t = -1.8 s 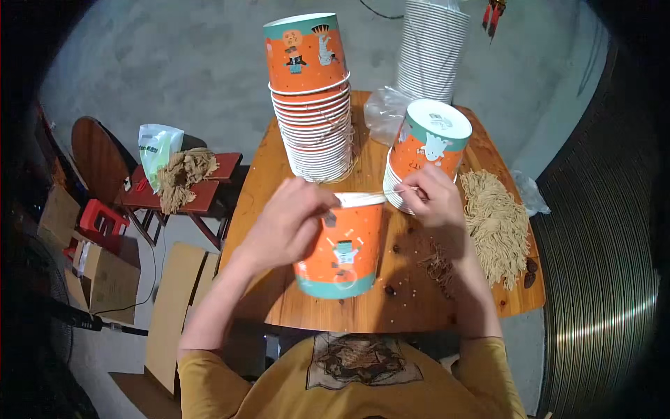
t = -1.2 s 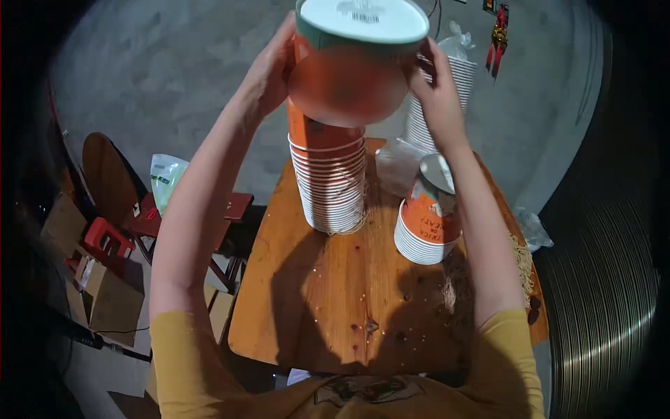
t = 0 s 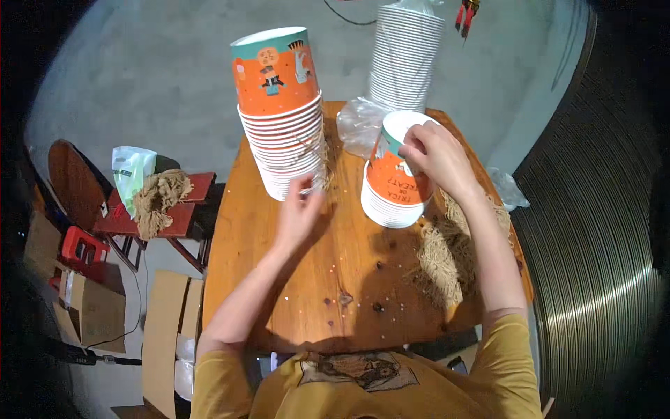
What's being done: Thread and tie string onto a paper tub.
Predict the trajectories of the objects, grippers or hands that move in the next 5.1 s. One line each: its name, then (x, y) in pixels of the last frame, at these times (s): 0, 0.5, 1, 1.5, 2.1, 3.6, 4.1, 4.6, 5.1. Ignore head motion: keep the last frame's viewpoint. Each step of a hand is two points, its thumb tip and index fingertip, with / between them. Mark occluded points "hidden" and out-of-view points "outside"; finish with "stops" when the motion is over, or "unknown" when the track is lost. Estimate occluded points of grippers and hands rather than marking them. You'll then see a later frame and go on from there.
orange Halloween paper tub: (401, 159) (405, 156) (471, 157) (340, 235) (336, 228) (342, 228) (323, 235) (305, 240) (310, 251)
piece of tan twine: hidden hidden hidden hidden (424, 237) (362, 278) (382, 258) (365, 251) (357, 244)
left hand: (320, 192)/(311, 178) (395, 200)/(359, 162) (403, 166)/(379, 121) (327, 261)/(338, 244) (333, 261)/(345, 239) (349, 267)/(343, 256) (296, 239)/(307, 226) (295, 238)/(295, 233) (311, 245)/(321, 211)
right hand: (405, 148)/(419, 146) (413, 131)/(421, 130) (538, 163)/(532, 161) (419, 241)/(424, 230) (428, 225)/(422, 228) (371, 283)/(368, 283) (366, 256)/(359, 255) (331, 245)/(335, 244) (335, 248)/(340, 243)

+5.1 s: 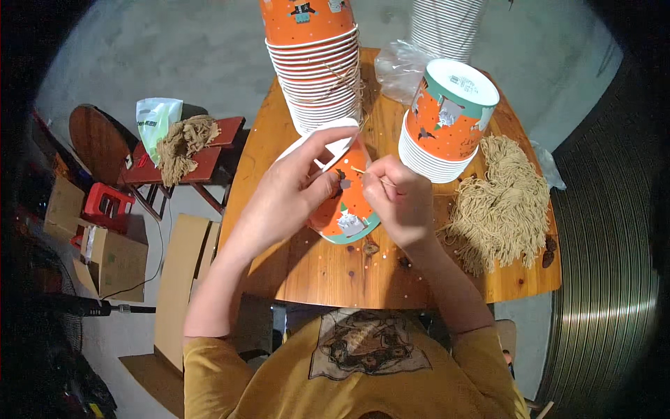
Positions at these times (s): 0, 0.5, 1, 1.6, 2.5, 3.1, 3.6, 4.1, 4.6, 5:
orange Halloween paper tub: (335, 183) (323, 181) (322, 184) (321, 186) (330, 182) (360, 183) (369, 185) (371, 185) stops
piece of tan twine: (390, 185) (385, 194) (380, 190) (377, 192) (390, 189) (419, 182) (415, 184) (431, 185) stops
left hand: (337, 179)/(352, 142) (339, 185)/(335, 181) (337, 192)/(328, 167) (338, 193)/(339, 170) (369, 172)/(362, 172) (420, 169)/(413, 175) (428, 191)/(424, 192) (425, 191)/(426, 192) (427, 189)/(429, 189) (428, 185)/(429, 185)
right hand: (364, 187)/(370, 183) (352, 188)/(360, 184) (354, 181)/(361, 173) (353, 186)/(363, 178) (391, 190)/(396, 184) (426, 177)/(424, 171) (402, 148)/(394, 145) (422, 143)/(417, 142) (437, 187)/(441, 185) (424, 201)/(434, 200)

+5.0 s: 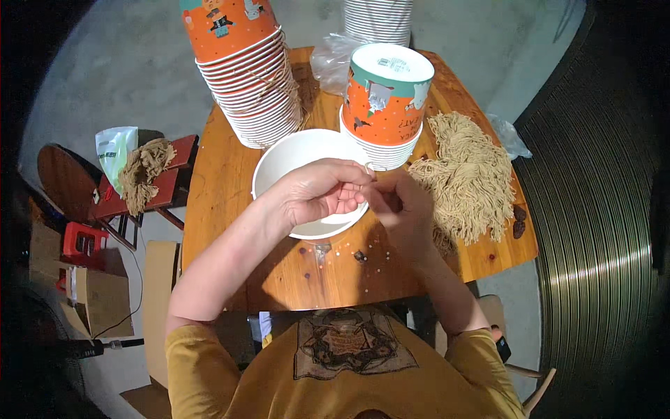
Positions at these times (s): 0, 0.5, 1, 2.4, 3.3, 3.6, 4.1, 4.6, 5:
piece of tan twine: (372, 173) (376, 200) (374, 201) (375, 190) (372, 182) (375, 181) (375, 180) (378, 179) (378, 185)
left hand: (366, 175)/(368, 175) (363, 186)/(365, 177) (366, 188)/(359, 165) (368, 180)/(364, 160) (363, 180)/(358, 174) (363, 180)/(357, 175) (364, 177)/(358, 163) (367, 174)/(357, 161) (370, 182)/(365, 167)
right hand: (364, 192)/(375, 189) (397, 174)/(394, 165) (380, 175)/(378, 155) (373, 189)/(381, 180) (373, 187)/(382, 180) (372, 187)/(381, 181) (377, 181)/(382, 178) (380, 183)/(383, 171) (375, 187)/(382, 177)

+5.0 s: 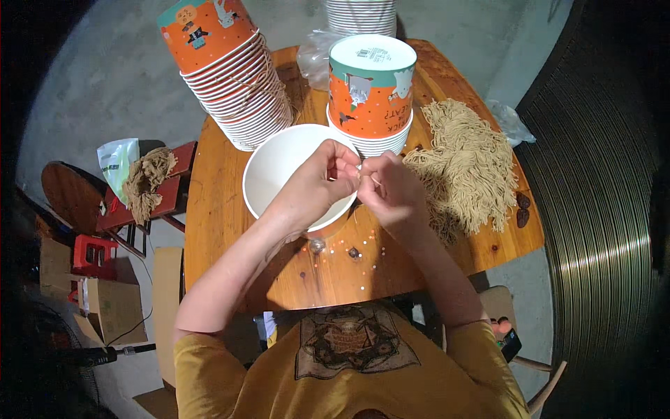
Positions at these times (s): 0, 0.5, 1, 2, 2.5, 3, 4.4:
orange Halloween paper tub: (303, 180) (302, 178) (303, 179) (303, 176) (301, 176) (293, 150) (252, 172)
piece of tan twine: (366, 179) (362, 177) (363, 176) (365, 185) (365, 188) (338, 189) (288, 141)
left hand: (357, 177)/(352, 162) (352, 176)/(352, 170) (350, 173)/(348, 173) (347, 168)/(346, 162) (352, 175)/(338, 169) (307, 202)/(311, 179) (273, 195)/(277, 177)
right hand: (364, 182)/(369, 171) (368, 175)/(373, 173) (370, 174)/(377, 174) (375, 181)/(377, 187) (376, 179)/(377, 189) (352, 190)/(355, 195) (373, 146)/(357, 142)

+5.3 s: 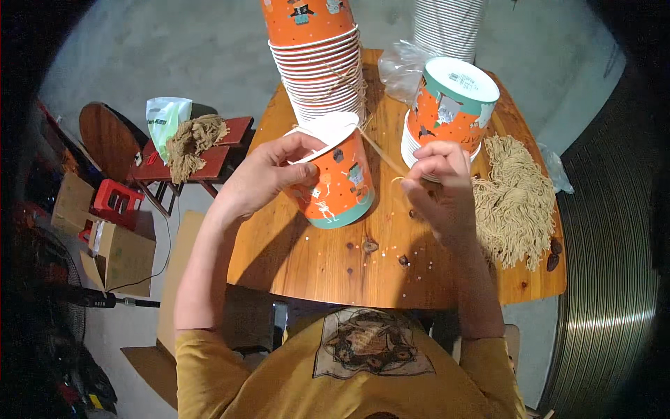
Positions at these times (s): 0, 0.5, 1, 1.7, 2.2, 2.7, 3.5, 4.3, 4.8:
orange Halloween paper tub: (329, 171) (327, 175) (327, 175) (330, 174) (331, 172) (325, 166) (322, 167) (320, 168) (314, 167)
piece of tan twine: (375, 148) (352, 141) (363, 139) (366, 147) (371, 146) (372, 144) (371, 145) (360, 137) (339, 127)
left hand: (312, 171)/(322, 159) (316, 185)/(327, 172) (324, 186)/(332, 176) (329, 185)/(338, 175) (338, 181)/(345, 166) (367, 193)/(359, 182) (350, 188)/(345, 183) (325, 175)/(326, 158) (324, 180)/(330, 160)
right hand: (406, 181)/(417, 169) (358, 199)/(363, 188) (356, 200)/(363, 188) (374, 197)/(379, 182) (396, 181)/(393, 178) (392, 169)/(387, 166) (371, 190)/(371, 177) (361, 177)/(367, 173) (347, 179)/(355, 174)

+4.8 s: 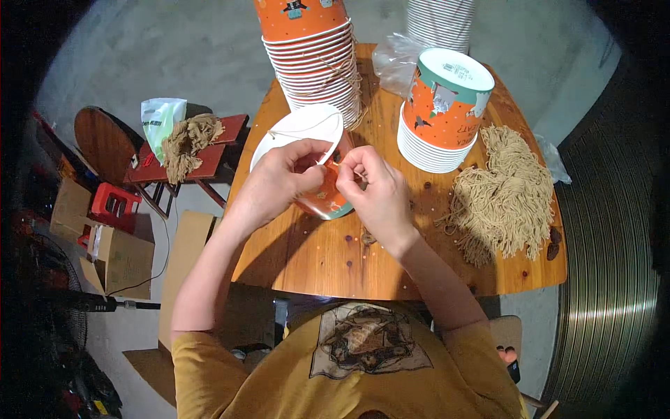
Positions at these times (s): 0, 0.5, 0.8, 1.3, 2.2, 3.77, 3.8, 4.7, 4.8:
orange Halloween paper tub: (310, 161) (311, 161) (311, 161) (312, 161) (325, 166) stops
piece of tan twine: (333, 120) (333, 119) (336, 119) (338, 129) (324, 140) stops
left hand: (320, 173)/(325, 154) (320, 174)/(326, 151) (327, 174)/(332, 154) (346, 176)/(344, 176) (369, 160)/(371, 163) (367, 170)/(371, 174) (367, 172)/(372, 174) (362, 177)/(365, 154) (361, 179)/(370, 153)
right hand: (343, 171)/(351, 166) (344, 170)/(351, 164) (345, 170)/(352, 164) (355, 178)/(362, 175) (364, 152)/(368, 155) (375, 181)/(371, 180) (375, 181)/(371, 180) (371, 179)/(377, 176) (372, 180)/(379, 176)

